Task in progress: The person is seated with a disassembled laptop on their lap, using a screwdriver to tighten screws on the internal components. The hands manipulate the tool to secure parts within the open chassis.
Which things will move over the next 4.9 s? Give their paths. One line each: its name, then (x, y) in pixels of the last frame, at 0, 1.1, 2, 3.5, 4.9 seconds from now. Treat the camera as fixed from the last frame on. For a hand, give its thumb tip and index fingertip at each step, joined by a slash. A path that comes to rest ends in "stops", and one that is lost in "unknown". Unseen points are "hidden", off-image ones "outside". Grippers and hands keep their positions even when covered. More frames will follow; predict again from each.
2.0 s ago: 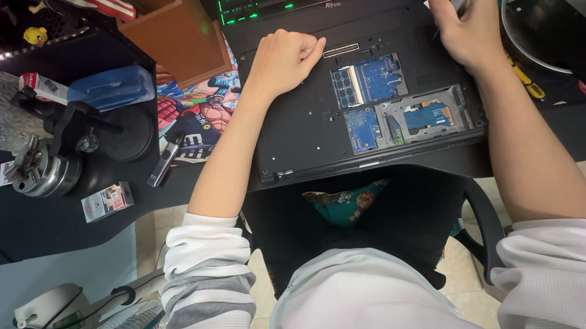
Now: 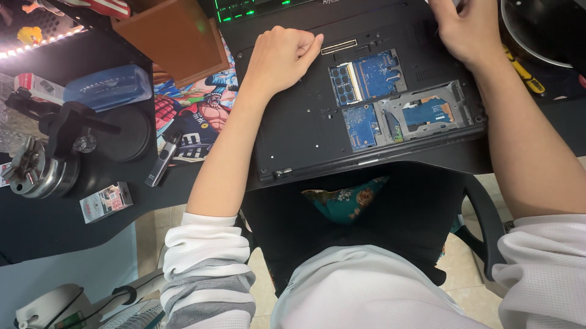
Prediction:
right hand: outside/(456, 8) outside/(458, 7) outside outside/(451, 5) outside

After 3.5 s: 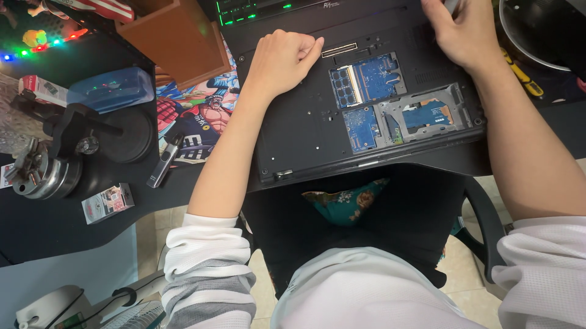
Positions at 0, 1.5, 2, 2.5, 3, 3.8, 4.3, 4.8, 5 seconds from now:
right hand: outside/(449, 10) outside/(435, 4) outside/(440, 11) outside/(444, 12) outside/(445, 13) outside/(436, 8) outside/(449, 15) outside/(445, 30) outside/(449, 26)

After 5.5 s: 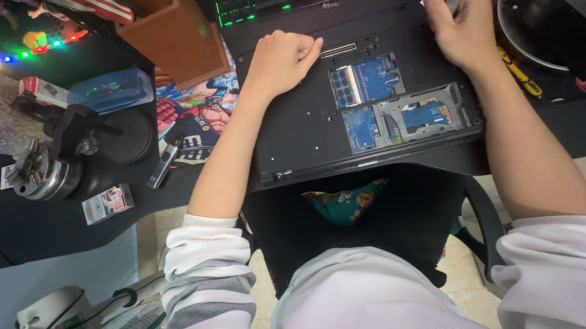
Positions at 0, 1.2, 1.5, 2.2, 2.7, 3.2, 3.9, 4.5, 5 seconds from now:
silver precision screwdriver: (453, 5) (454, 5) (454, 5) (455, 8) (455, 9) (455, 5) (424, 25) (417, 28) (389, 29)
left hand: (317, 41)/(291, 59) (316, 41)/(290, 58) (316, 41)/(290, 58) (316, 41)/(290, 58) (316, 41)/(290, 58) (316, 40)/(290, 59) (316, 41)/(290, 60) (325, 43)/(303, 51) (336, 45)/(377, 21)
right hand: outside/(450, 24) outside/(450, 26) outside/(451, 25) outside/(451, 22) outside/(443, 28) outside/(435, 17) (397, 26)/(408, 40) (386, 35)/(399, 48) (369, 44)/(389, 51)

